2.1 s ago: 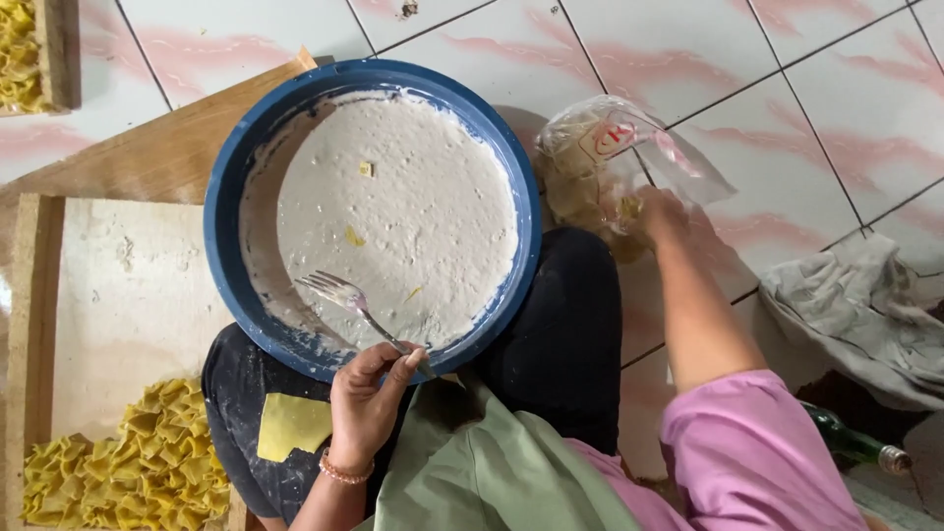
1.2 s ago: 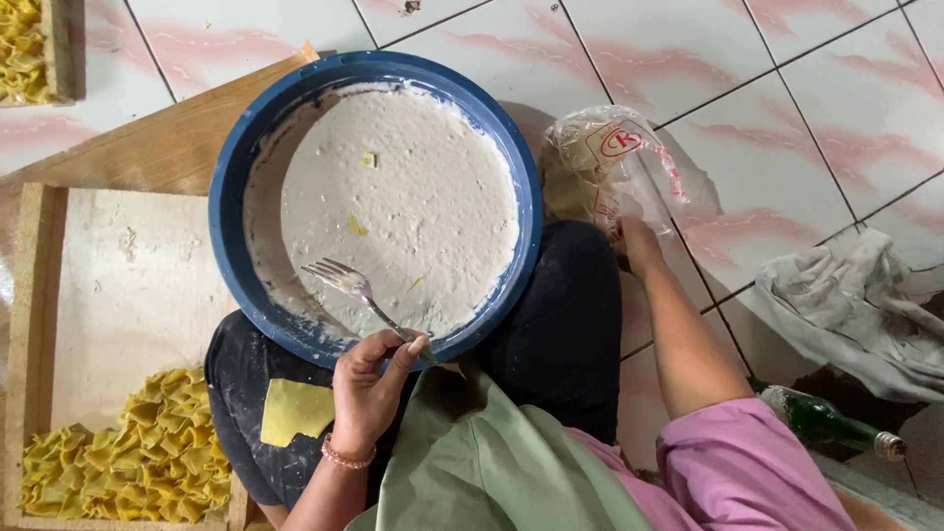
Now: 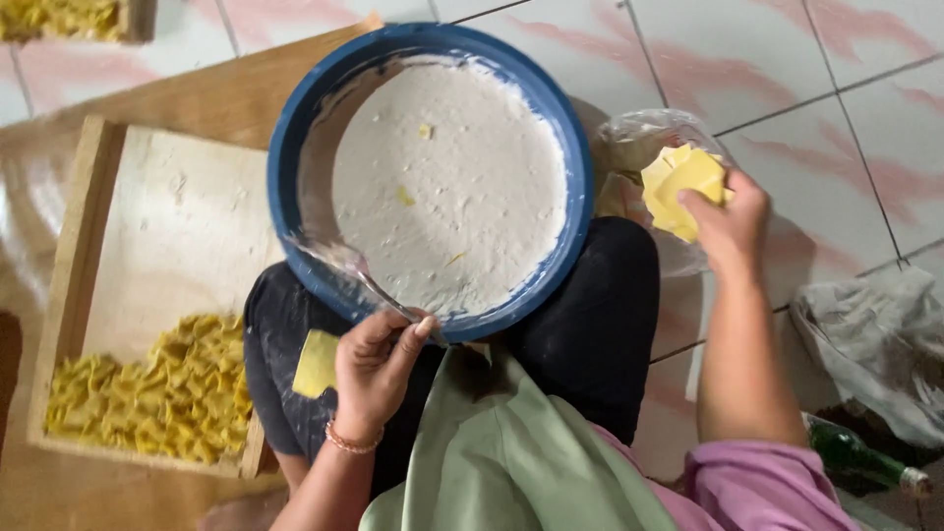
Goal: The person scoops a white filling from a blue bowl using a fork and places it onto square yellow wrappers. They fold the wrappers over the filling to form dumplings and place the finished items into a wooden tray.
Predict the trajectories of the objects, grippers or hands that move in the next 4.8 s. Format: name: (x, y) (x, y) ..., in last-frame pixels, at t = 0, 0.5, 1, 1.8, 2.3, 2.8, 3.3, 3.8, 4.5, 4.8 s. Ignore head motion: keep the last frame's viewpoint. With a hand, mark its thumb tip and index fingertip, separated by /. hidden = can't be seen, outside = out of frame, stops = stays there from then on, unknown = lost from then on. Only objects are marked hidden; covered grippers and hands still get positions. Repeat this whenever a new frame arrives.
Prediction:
metal fork: (369, 283) (133, 383) (282, 352) (318, 370) (315, 377) (309, 380) (310, 385) (305, 385) (348, 372) (342, 369)
stack of yellow wrappers: (683, 190) (333, 442) (295, 425) (295, 425) (296, 436) (286, 444) (292, 441) (292, 444) (312, 417) (305, 412)
yellow dumpling wrapper: hidden hidden hidden hidden hidden hidden hidden (270, 397) (220, 441) (132, 490)
left hand: (430, 319)/(426, 321) (252, 426)/(256, 423) (324, 396)/(329, 393) (283, 398)/(286, 397) (270, 411)/(276, 416) (260, 419)/(270, 422) (264, 412)/(282, 406) (273, 410)/(274, 411) (162, 464)/(165, 469) (109, 501)/(115, 499)
right hand: (679, 192)/(697, 172) (350, 430)/(330, 407) (286, 351)/(269, 337) (313, 393)/(322, 401) (300, 397)/(310, 401) (292, 400)/(303, 404) (262, 402)/(279, 401) (265, 416)/(292, 421) (319, 383)/(341, 380) (326, 390)/(327, 352)

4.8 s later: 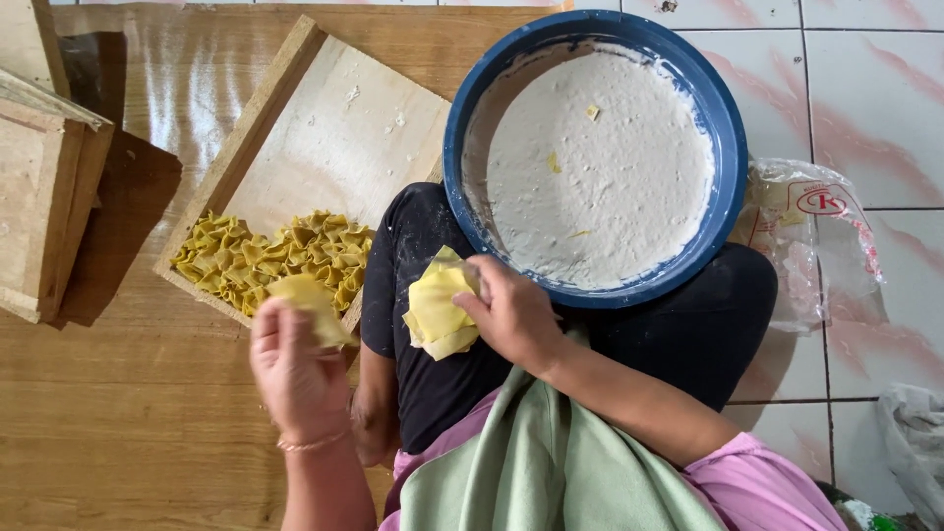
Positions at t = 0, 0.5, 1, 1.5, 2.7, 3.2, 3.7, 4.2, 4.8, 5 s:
metal fork: (476, 286) (474, 302) (486, 286) (500, 289) (611, 280) (600, 276) (594, 269) (572, 265) (582, 267) (580, 273)
stack of yellow wrappers: (443, 307) (447, 309) (454, 312) (464, 310) (513, 281) stops
yellow dumpling wrapper: (310, 308) (422, 287) (433, 280) (402, 302) (452, 286) (452, 285) (469, 260) (522, 248) (488, 231) (489, 232)
left hand: (295, 308)/(294, 310) (420, 304)/(419, 305) (433, 292)/(436, 294) (370, 293)/(380, 280) (427, 277)/(441, 248) (427, 273)/(440, 245) (435, 249)/(452, 237) (486, 231)/(515, 222) (445, 228)/(473, 213) (447, 228)/(473, 213)
right hand: (458, 298)/(468, 267) (436, 302)/(443, 307) (454, 300)/(465, 278) (475, 288)/(486, 300) (607, 283)/(602, 296) (585, 275)/(592, 290) (600, 275)/(590, 273) (586, 264)/(575, 259) (589, 276)/(596, 290) (586, 271)/(595, 293)

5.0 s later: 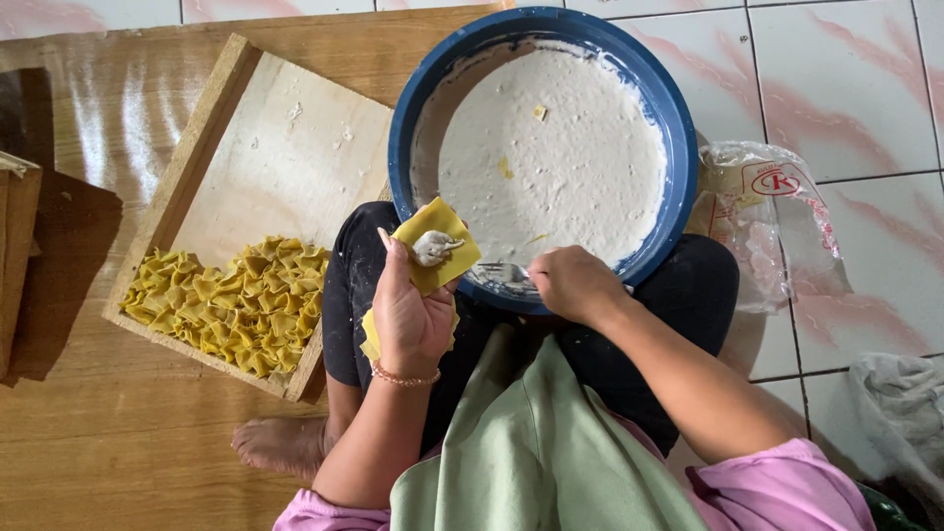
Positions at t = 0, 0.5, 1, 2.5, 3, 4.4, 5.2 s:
metal fork: (537, 274) (519, 265) (538, 258) (573, 269) (584, 243) (515, 227) (500, 230)
yellow dumpling wrapper: (435, 246) (466, 255) (487, 272) (524, 272) (539, 277) (247, 226) (204, 264)
left hand: (390, 247)/(417, 228) (425, 246)/(454, 232) (452, 246)/(487, 239) (516, 259)/(511, 268) (529, 285)/(564, 255) (255, 225)/(249, 228) (219, 280)/(207, 271)
right hand: (543, 272)/(554, 293) (528, 269)/(524, 274) (523, 262)/(528, 257) (536, 269)/(559, 252) (549, 271)/(546, 231) (507, 245)/(513, 225) (505, 237)/(501, 227)

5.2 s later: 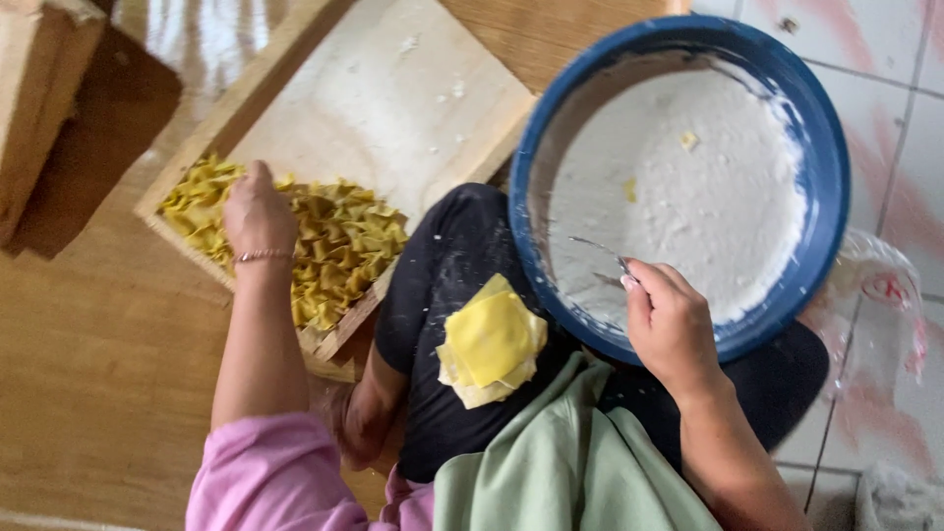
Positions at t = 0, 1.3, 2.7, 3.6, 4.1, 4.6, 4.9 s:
metal fork: (625, 267) (644, 328) (636, 330) (752, 352) (745, 386) (740, 342) (718, 327)
yellow dumpling wrapper: (491, 336) (454, 298) (565, 285) (639, 318) (644, 346) (636, 334) (637, 346)
left hand: (279, 208)/(270, 195) (426, 294)/(442, 285) (535, 267)/(559, 262) (619, 342)/(627, 321) (654, 355)/(646, 346) (637, 349)/(629, 337) (660, 384)/(697, 344)
right hand: (629, 278)/(627, 264) (640, 326)/(659, 352) (646, 340)/(642, 334) (697, 346)/(703, 346) (678, 362)/(710, 351) (702, 358)/(701, 316) (675, 349)/(685, 305)

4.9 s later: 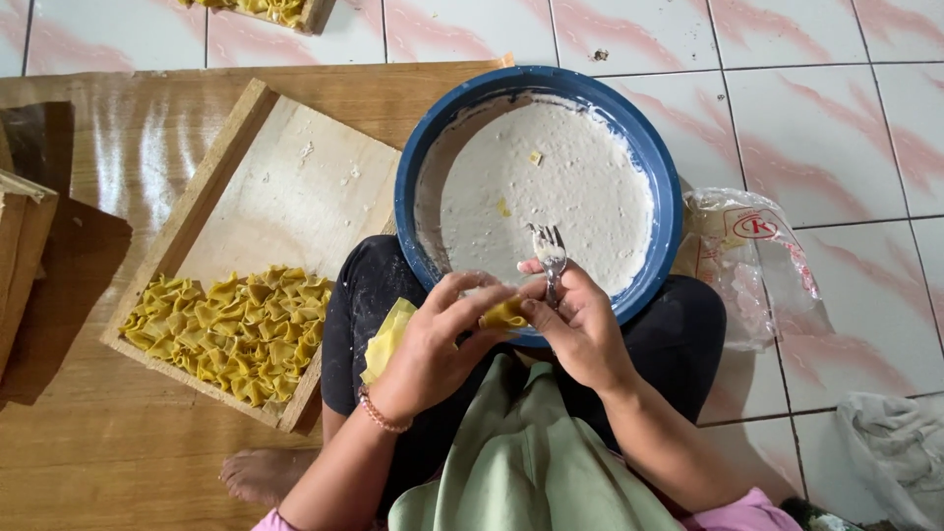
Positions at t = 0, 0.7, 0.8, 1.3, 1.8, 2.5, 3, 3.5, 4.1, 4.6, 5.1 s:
metal fork: (552, 276) (535, 260) (528, 264) (526, 272) (521, 270) (549, 308) (561, 313) (538, 312) (450, 303) (458, 304) (512, 299)
yellow dumpling wrapper: (503, 313) (262, 268) (216, 269) (178, 287) hidden hidden hidden hidden hidden hidden hidden
yellow dumpling wrapper: hidden (411, 350) (411, 350) (411, 350) (411, 350) (415, 338) (415, 338) (408, 336) (422, 327) (392, 301) (423, 280)
left hand: (505, 329)/(511, 285) (272, 271)/(276, 275) (226, 268)/(223, 272) (209, 293)/(209, 294) (233, 257)/(239, 262) (428, 370)/(426, 366) (430, 373)/(429, 368) (403, 345)/(403, 348) (417, 312)/(417, 320) (362, 290)/(380, 283) (376, 268)/(405, 259)
right hand: (524, 303)/(525, 267) (523, 283)/(532, 252) (517, 279)/(525, 256) (514, 277)/(519, 256) (525, 277)/(523, 272) (547, 311)/(538, 316) (567, 315)/(564, 333) (548, 311)/(546, 321) (429, 341)/(443, 317) (471, 311)/(463, 308) (518, 298)/(514, 305)

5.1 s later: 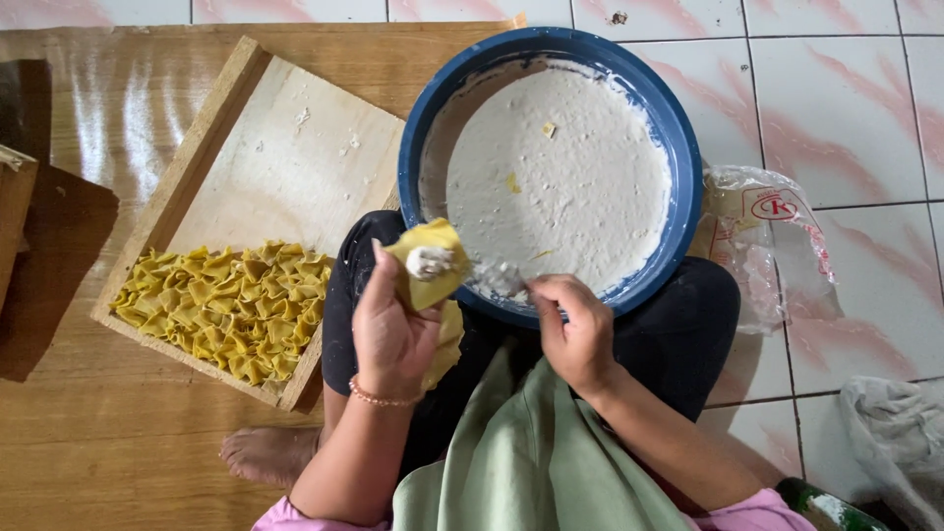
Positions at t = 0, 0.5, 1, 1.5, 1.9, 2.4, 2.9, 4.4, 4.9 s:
metal fork: (525, 286) (534, 281) (602, 294) (587, 321) (585, 290) (586, 287) (558, 259) (539, 267) (563, 293)
yellow dumpling wrapper: (429, 263) (479, 287) (515, 292) (516, 306) (511, 297) (520, 319) (367, 246) hidden hidden
left hand: (381, 251)/(412, 241) (451, 268)/(491, 258) (496, 297)/(500, 288) (522, 310)/(511, 300) (504, 292)/(502, 294) (514, 323)/(543, 298) (358, 258)/(365, 248) (390, 334)/(394, 318) (399, 334)/(399, 336)
right hand: (532, 286)/(528, 293) (513, 280)/(521, 279) (533, 290)/(535, 287) (528, 306)/(540, 284) (532, 302)/(542, 275) (535, 301)/(547, 258) (530, 267)/(544, 234) (544, 276)/(536, 262) (563, 297)/(558, 309)

